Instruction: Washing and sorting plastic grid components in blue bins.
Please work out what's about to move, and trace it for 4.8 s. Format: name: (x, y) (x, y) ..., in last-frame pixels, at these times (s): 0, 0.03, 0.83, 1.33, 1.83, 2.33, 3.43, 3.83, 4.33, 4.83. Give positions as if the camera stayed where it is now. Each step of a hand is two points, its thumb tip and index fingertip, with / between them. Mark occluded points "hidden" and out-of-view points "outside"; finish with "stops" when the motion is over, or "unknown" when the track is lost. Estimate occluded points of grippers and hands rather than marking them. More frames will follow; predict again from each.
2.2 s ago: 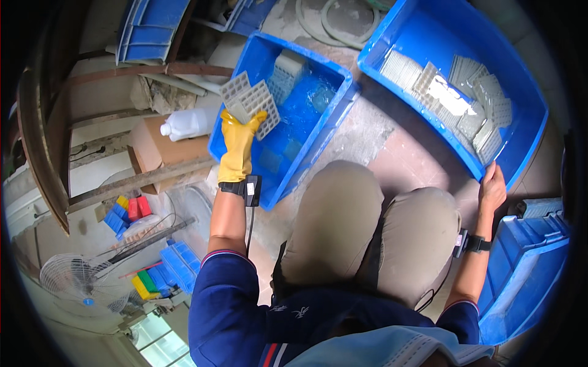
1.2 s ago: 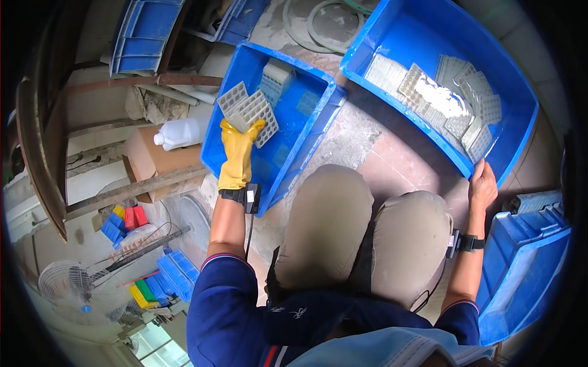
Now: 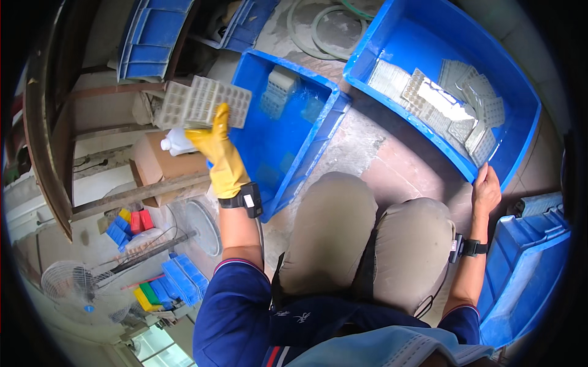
small bunch of grey plastic grids: (206, 104) (218, 104) (402, 26) (424, 48) hidden hidden hidden hidden hidden hidden
thick stack of grey plastic grids: (278, 91) (278, 91) (278, 91) (278, 91) (278, 91) (278, 91) (280, 79) (281, 83) (264, 105) (168, 130)
left hand: (227, 108)/(200, 101) (235, 108)/(209, 101) (415, 45)/(398, 22) (432, 61)/(407, 37) (355, 31)/(351, 22) (251, 126)/(246, 127) (291, 74)/(278, 85) (297, 83)/(282, 88) (272, 106)/(267, 99) (193, 132)/(167, 121)
right hand: (485, 163)/(484, 174) (485, 164)/(484, 174) (478, 166)/(478, 174) (472, 166)/(472, 175) (475, 166)/(474, 174) (487, 166)/(485, 174) (491, 173)/(486, 183) (492, 173)/(487, 181) (491, 166)/(487, 174) (489, 162)/(487, 170)

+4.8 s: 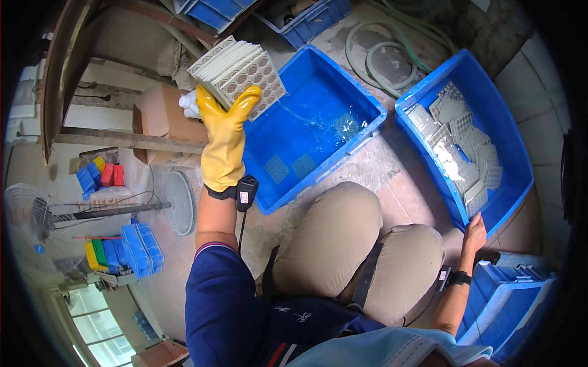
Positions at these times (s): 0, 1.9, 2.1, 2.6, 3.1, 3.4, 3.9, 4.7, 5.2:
thick stack of grey plastic grids: (239, 78) (237, 75) (227, 64) (277, 93) (296, 113) (299, 113) (299, 114) (304, 124) (296, 123)
left hand: (255, 94)/(227, 71) (251, 83)/(225, 62) (240, 75)/(209, 53) (289, 99)/(266, 83) (305, 117)/(287, 104) (309, 119)/(289, 108) (309, 120)/(289, 108) (313, 129)/(293, 117) (306, 127)/(289, 114)

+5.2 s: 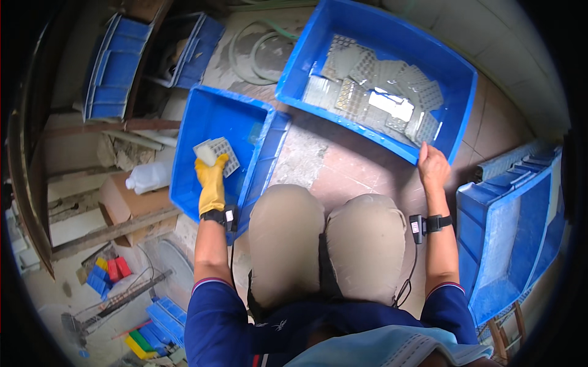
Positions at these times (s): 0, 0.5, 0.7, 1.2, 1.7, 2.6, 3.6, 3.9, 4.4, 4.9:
thick stack of grey plastic grids: (217, 156) (314, 72) (372, 74) (431, 92) stops
few thin grey plastic grids: (234, 185) (234, 185) (234, 185) (234, 185) (234, 185) (234, 185) (234, 185) (234, 185) (241, 162) (239, 150)
left hand: (225, 156)/(209, 152) (325, 79)/(313, 63) (386, 78)/(376, 66) (439, 96)/(429, 83) (208, 89)/(212, 87) (233, 194)/(235, 190) (230, 182)/(221, 175) (246, 184)/(246, 175) (252, 178)/(253, 162) (258, 148)/(271, 122)
right hand: (424, 143)/(426, 152) (418, 146)/(420, 155) (415, 146)/(416, 155) (410, 148)/(412, 157) (425, 144)/(427, 152) (439, 142)/(443, 146) (440, 142)/(443, 149) (439, 143)/(442, 150) (439, 143)/(440, 153) (439, 146)/(439, 157)

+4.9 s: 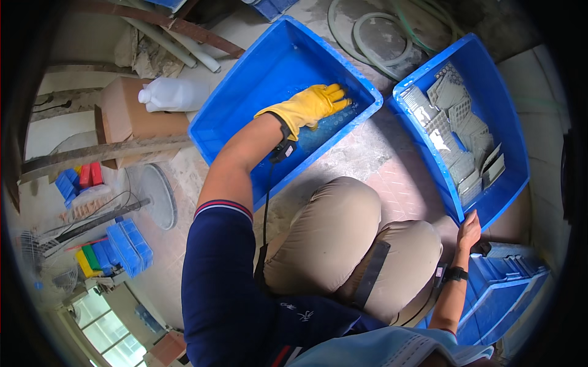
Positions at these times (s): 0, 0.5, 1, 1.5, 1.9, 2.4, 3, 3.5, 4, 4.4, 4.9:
few thin grey plastic grids: (323, 124) (325, 126) (290, 153) (264, 165) (258, 184) (262, 186) (250, 136) (268, 132) (284, 122) (352, 77) (519, 183)
left hand: (319, 120)/(349, 102) (310, 123)/(340, 106) (290, 136)/(299, 130) (267, 150)/(278, 143) (263, 171)/(277, 158) (264, 173)/(274, 164) (241, 122)/(240, 114) (253, 115)/(243, 111) (254, 108)/(247, 106) (291, 63)/(278, 59) (454, 118)/(444, 111)
right hand: (474, 210)/(467, 216) (474, 210)/(466, 217) (474, 208)/(469, 213) (475, 206)/(471, 211) (475, 206)/(470, 210) (474, 207)/(472, 210) (473, 205)/(470, 207) (470, 207)/(468, 210) (467, 205)/(463, 211) stops

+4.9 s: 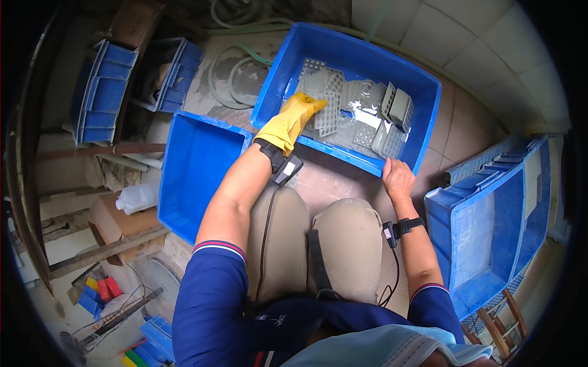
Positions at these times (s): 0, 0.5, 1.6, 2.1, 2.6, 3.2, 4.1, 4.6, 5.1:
left hand: (321, 101)/(316, 102) (233, 161)/(224, 153) (248, 198)/(236, 175) (203, 182)/(191, 161) unknown
right hand: (388, 160)/(391, 167) (393, 160)/(395, 167) (400, 160)/(404, 166) (530, 175)/(525, 182) unknown

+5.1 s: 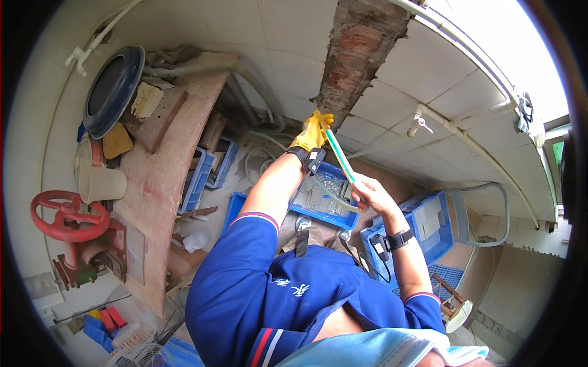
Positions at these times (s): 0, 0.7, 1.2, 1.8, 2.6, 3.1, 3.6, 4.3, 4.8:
green translucent water hose: (351, 176) (374, 174) (379, 176) (377, 183) (362, 217) (350, 218) (362, 222) (361, 222) (367, 220)
left hand: (315, 110)/(329, 114) (354, 122)/(351, 133) (351, 112)/(357, 118) (348, 115)/(360, 118) (338, 170)/(339, 173) (339, 177)/(339, 181) (339, 170)/(349, 176) (346, 171)/(350, 173) (345, 189)/(343, 194)
right hand: (356, 181)/(347, 181) (379, 177)/(368, 171) (386, 178)/(375, 174) (384, 185)/(374, 181) (372, 207)/(366, 203) (360, 208)/(351, 205) (373, 214)/(363, 213) (371, 212)/(362, 210) (378, 208)/(368, 205)

